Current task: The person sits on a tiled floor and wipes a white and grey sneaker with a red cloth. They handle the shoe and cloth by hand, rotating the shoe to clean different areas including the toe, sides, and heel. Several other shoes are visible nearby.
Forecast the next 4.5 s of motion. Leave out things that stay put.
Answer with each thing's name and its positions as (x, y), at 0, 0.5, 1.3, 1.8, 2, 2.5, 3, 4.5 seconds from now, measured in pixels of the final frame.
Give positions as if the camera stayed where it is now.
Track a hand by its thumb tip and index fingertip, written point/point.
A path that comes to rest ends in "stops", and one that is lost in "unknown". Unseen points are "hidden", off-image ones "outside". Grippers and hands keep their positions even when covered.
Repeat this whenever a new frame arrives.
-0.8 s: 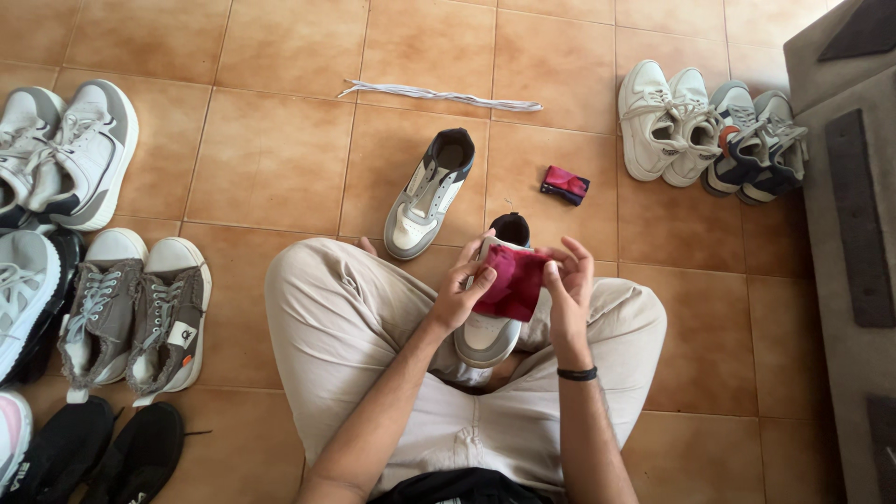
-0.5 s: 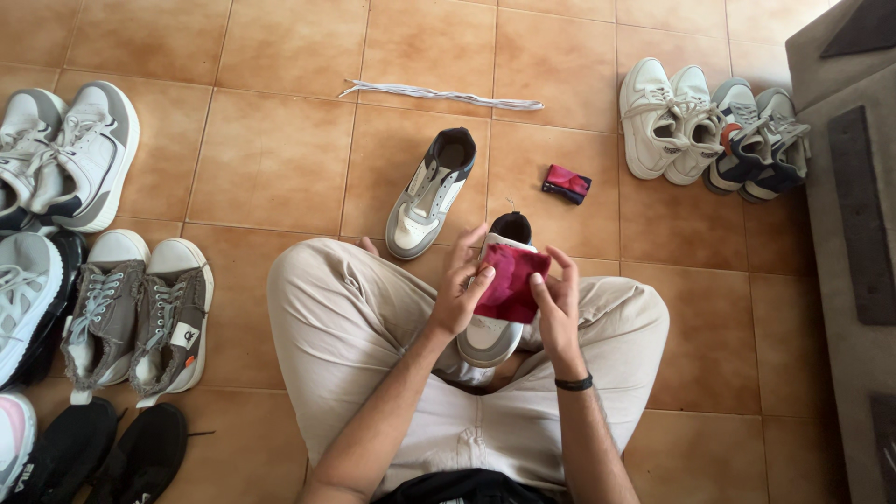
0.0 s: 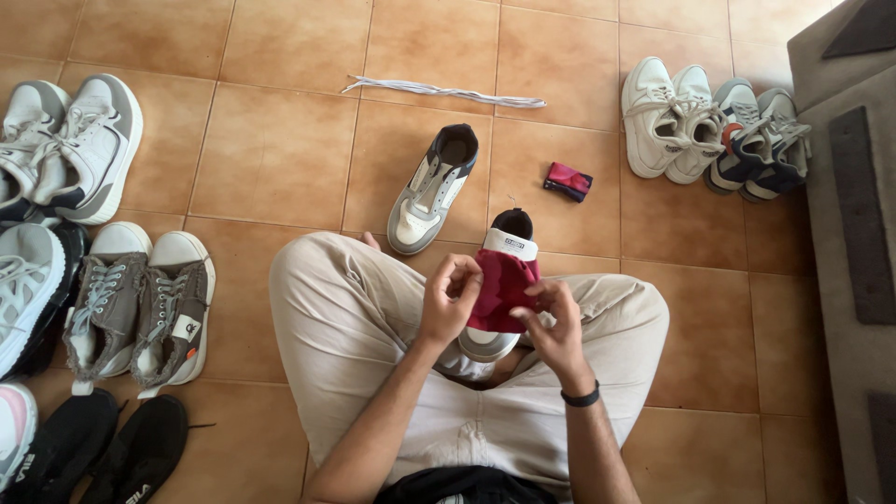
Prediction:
red cloth: (503, 291) (508, 292) (520, 315) (516, 304) (520, 312) (509, 321) (485, 279) (482, 266)
white and grey unlaced sneaker: (498, 290) (498, 290) (498, 290) (498, 290) (498, 290) (489, 290) (482, 294) (481, 295)
left hand: (480, 276)/(477, 272) (496, 305)/(493, 280) (502, 307)/(497, 302) (496, 297)/(494, 298) (502, 305)/(497, 304) (482, 248)/(480, 234) (477, 271)/(488, 249) (459, 250)/(489, 252)
right hand: (518, 307)/(532, 294) (521, 310)/(525, 275) (555, 300)/(548, 297) (555, 290)/(534, 275) (522, 309)/(530, 302) (521, 314)/(512, 297) (491, 276)/(488, 250) (489, 266)/(489, 233)

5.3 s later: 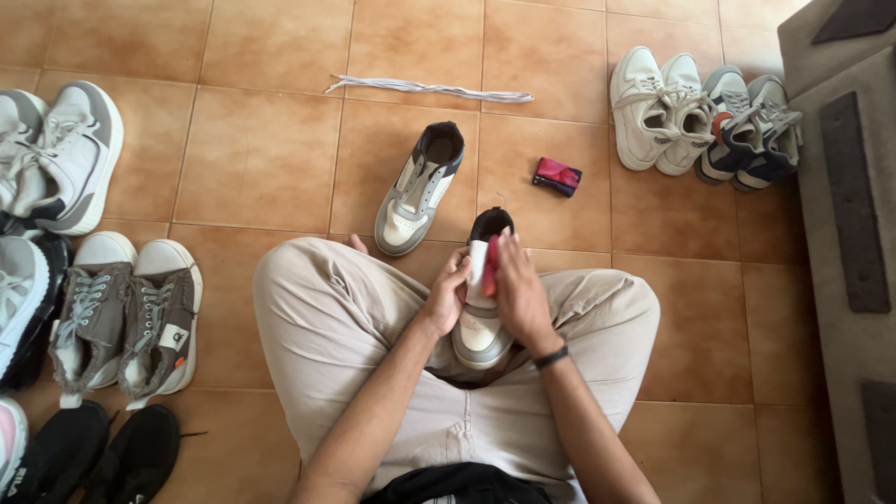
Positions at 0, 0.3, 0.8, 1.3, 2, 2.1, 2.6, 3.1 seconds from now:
red cloth: (491, 266) (484, 280) (498, 288) (529, 255) (555, 276) (561, 273) (539, 280) (513, 261)
white and grey unlaced sneaker: (483, 291) (479, 293) (482, 290) (490, 290) (497, 298) (495, 297) (491, 291) (501, 297)
left hand: (466, 257)/(478, 250) (472, 261)/(485, 256) (467, 262)/(481, 252) (460, 265)/(471, 255) (534, 276)/(526, 221) (519, 272)/(520, 228) (494, 251)/(493, 229) (494, 272)/(506, 232)
right hand: (500, 275)/(499, 239) (489, 294)/(495, 256) (509, 301)/(506, 269) (535, 258)/(530, 238) (570, 282)/(563, 263) (573, 281)/(568, 262) (555, 282)/(544, 268) (528, 255)/(515, 242)

